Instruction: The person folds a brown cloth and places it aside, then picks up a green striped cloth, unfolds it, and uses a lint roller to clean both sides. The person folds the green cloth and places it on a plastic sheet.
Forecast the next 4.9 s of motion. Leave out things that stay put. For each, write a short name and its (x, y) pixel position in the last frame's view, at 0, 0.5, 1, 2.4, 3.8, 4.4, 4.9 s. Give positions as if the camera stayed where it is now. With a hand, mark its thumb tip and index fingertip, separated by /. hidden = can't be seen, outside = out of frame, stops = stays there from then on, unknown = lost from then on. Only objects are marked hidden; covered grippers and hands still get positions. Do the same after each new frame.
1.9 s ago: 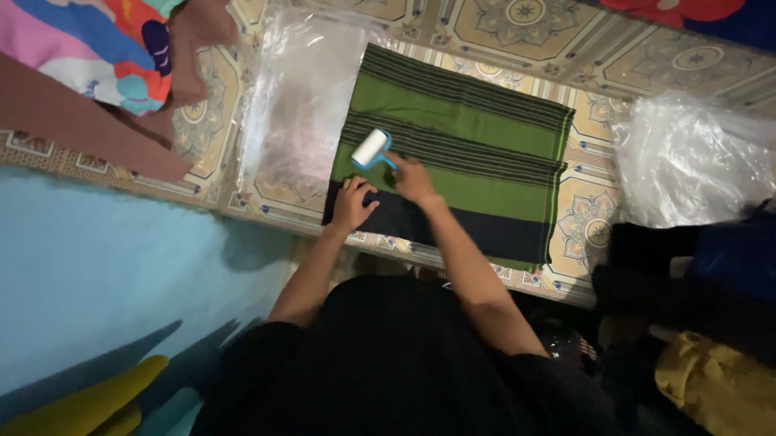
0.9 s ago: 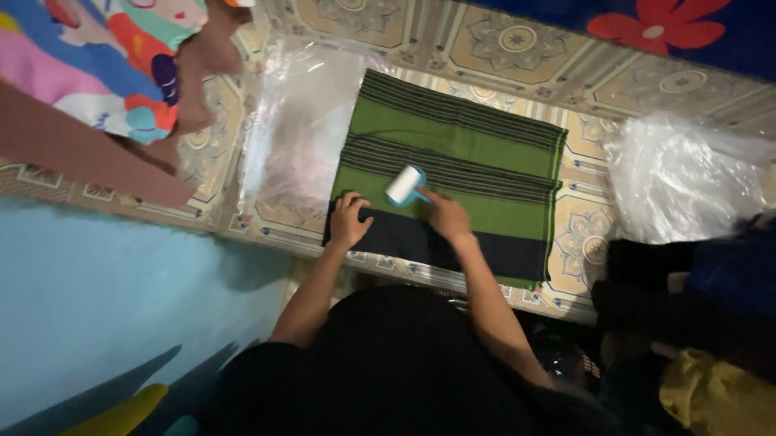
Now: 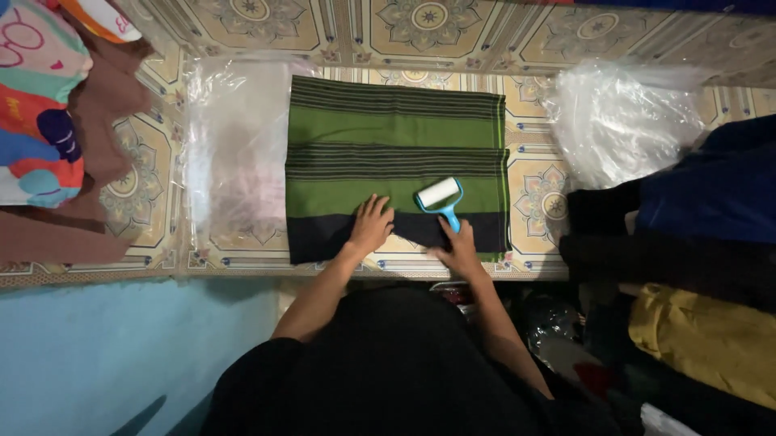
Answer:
green and black striped cloth: (398, 167) (397, 155) (451, 146) (414, 185) (414, 185) (415, 188) (408, 183)
blue lint roller: (440, 197) (474, 164) (668, 52) (483, 132) (466, 143) (406, 122) (384, 120)
left hand: (393, 227)/(389, 218) (352, 219)/(354, 200) (325, 129)/(325, 95) (404, 214)/(394, 186) (386, 186)/(381, 172) (354, 161)/(346, 148) (344, 155)/(343, 140)
right hand: (432, 248)/(439, 216) (469, 203)/(477, 184) (598, 140)/(596, 117) (477, 162)/(484, 141) (481, 185)/(475, 151) (426, 162)/(419, 127) (402, 146)/(394, 125)

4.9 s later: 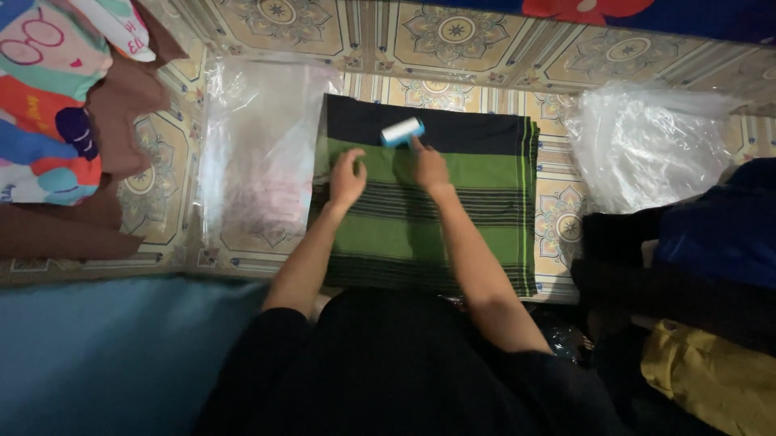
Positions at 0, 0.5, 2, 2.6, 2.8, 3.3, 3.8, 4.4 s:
blue lint roller: (404, 133) (409, 175) (464, 184) (468, 204) (470, 176) (472, 191) (472, 165) (474, 203)
left hand: (361, 166)/(362, 150) (364, 200)/(360, 184) (393, 206)/(389, 183) (413, 223)/(408, 191) stops
right hand: (420, 161)/(414, 139) (433, 187)/(424, 174) (462, 214)/(464, 191) (467, 235)/(471, 210) (467, 212)/(471, 187) (468, 224)/(474, 200) (468, 206)/(472, 177) (478, 226)/(475, 205)

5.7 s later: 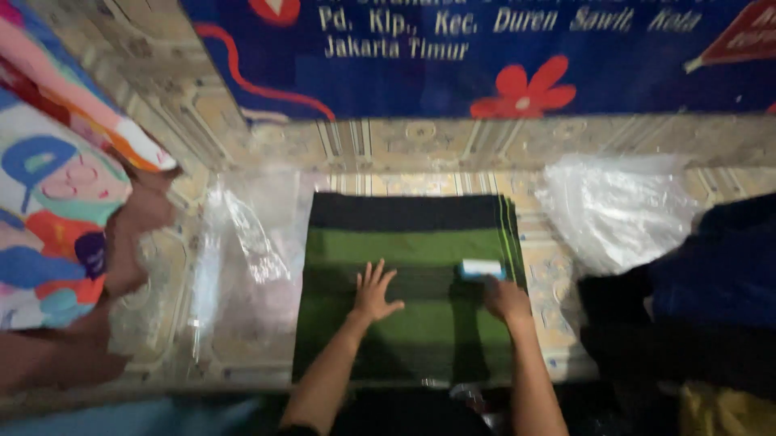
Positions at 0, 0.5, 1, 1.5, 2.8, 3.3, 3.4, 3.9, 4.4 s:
blue lint roller: (483, 271) (480, 255) (476, 244) (472, 277) (467, 255) (487, 295) (498, 273) (483, 297) (465, 310)
left hand: (404, 305)/(395, 273) (407, 308)/(396, 269) (409, 298)/(395, 259) (403, 301)/(398, 264) (404, 306)/(410, 259) (414, 311)/(411, 278) (413, 310)/(412, 282) (406, 304)/(407, 286) (399, 299)/(402, 287)
right hand: (486, 294)/(487, 286) (485, 286)/(487, 261) (479, 286)/(481, 260) (478, 307)/(471, 282) (482, 296)/(487, 272) (499, 315)/(499, 299) (501, 304)/(503, 281) (513, 335)/(499, 299) (480, 316)/(468, 300)

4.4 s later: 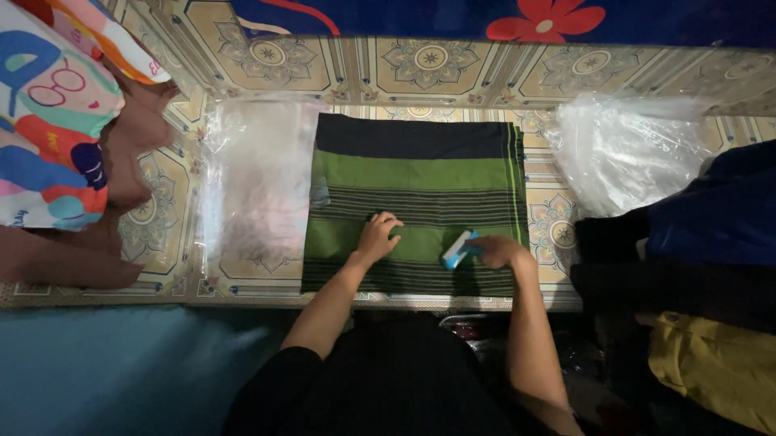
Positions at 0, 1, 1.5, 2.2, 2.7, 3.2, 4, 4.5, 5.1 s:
green and black striped cloth: (415, 203) (415, 203) (415, 203) (415, 203) (415, 203) (415, 203) (372, 193) (369, 203) (402, 210)
blue lint roller: (462, 249) (372, 192) (346, 204) (321, 240) (481, 233) (485, 223) (329, 194) (397, 203) (463, 208)
left hand: (399, 237)/(402, 226) (355, 240)/(352, 225) (327, 236)/(326, 225) (307, 218)/(312, 214) (374, 234)/(376, 225) (414, 261)/(418, 237) (356, 202)/(375, 207) (356, 218)/(345, 212) (388, 235)/(375, 228)
right hand: (477, 255)/(466, 240) (386, 223)/(379, 199) (367, 223)/(356, 207) (365, 235)/(334, 229) (514, 239)/(499, 228) (506, 241)/(522, 235) (383, 204)/(390, 196) (418, 221)/(426, 217) (482, 231)/(486, 211)

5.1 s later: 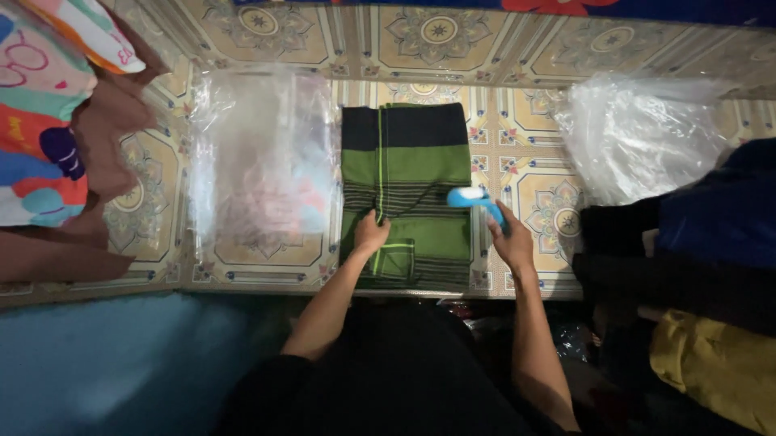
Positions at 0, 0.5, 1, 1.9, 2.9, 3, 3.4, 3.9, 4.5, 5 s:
blue lint roller: (469, 199) (425, 142) (448, 175) (430, 162) (443, 172) (456, 179) (449, 165) (457, 174) (406, 134) (392, 156)
left hand: (390, 224)/(377, 215) (385, 207)/(377, 185) (388, 195)/(380, 180) (371, 166)/(351, 164) (378, 182)/(365, 178) (387, 189)/(371, 182) (387, 162)/(373, 162) (371, 140)/(358, 137) (362, 169)/(347, 165) (373, 191)/(349, 176)
right hand: (488, 223)/(493, 202) (432, 175)/(435, 146) (459, 205)/(462, 179) (442, 187)/(442, 160) (450, 206)/(458, 200) (460, 215)/(468, 209) (461, 194)/(464, 175) (473, 194)/(471, 175) (434, 171)/(424, 135) (425, 170)/(413, 154)

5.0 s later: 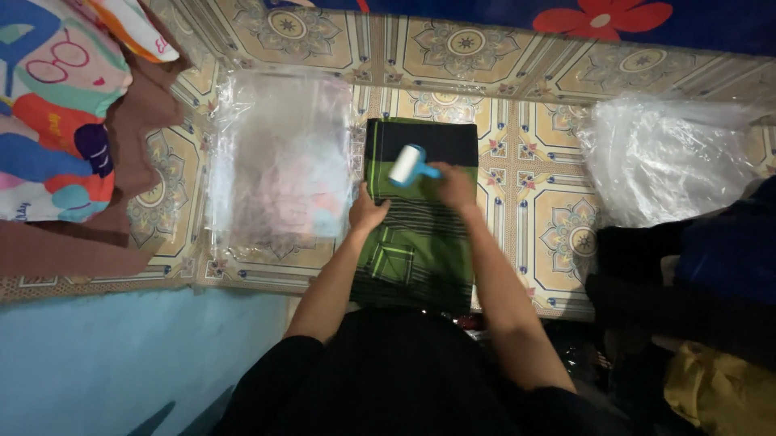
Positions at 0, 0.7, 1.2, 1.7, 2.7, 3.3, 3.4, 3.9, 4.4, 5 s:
green and black striped cloth: (416, 214) (416, 213) (418, 206) (428, 201) (428, 201) (428, 201) (428, 201) (428, 201) (428, 201) (424, 207)
blue lint roller: (410, 166) (449, 154) (423, 155) (457, 183) (440, 216) (489, 244) (463, 246) (497, 242) (477, 201) (475, 189)
left hand: (389, 201)/(366, 184) (383, 194)/(369, 188) (391, 206)/(377, 198) (405, 212)/(381, 201) (387, 217)/(379, 215) (384, 219)/(377, 216) (384, 218)/(377, 214) (385, 211)/(373, 196) (396, 212)/(373, 183) (405, 187)/(387, 185)
right hand: (441, 182)/(431, 166) (466, 182)/(466, 161) (441, 183)/(446, 172) (489, 200)/(481, 186) (473, 235)/(456, 215) (527, 264)/(509, 244) (500, 262)/(479, 241) (523, 261)/(518, 244) (473, 233)/(483, 227) (473, 223)/(477, 216)

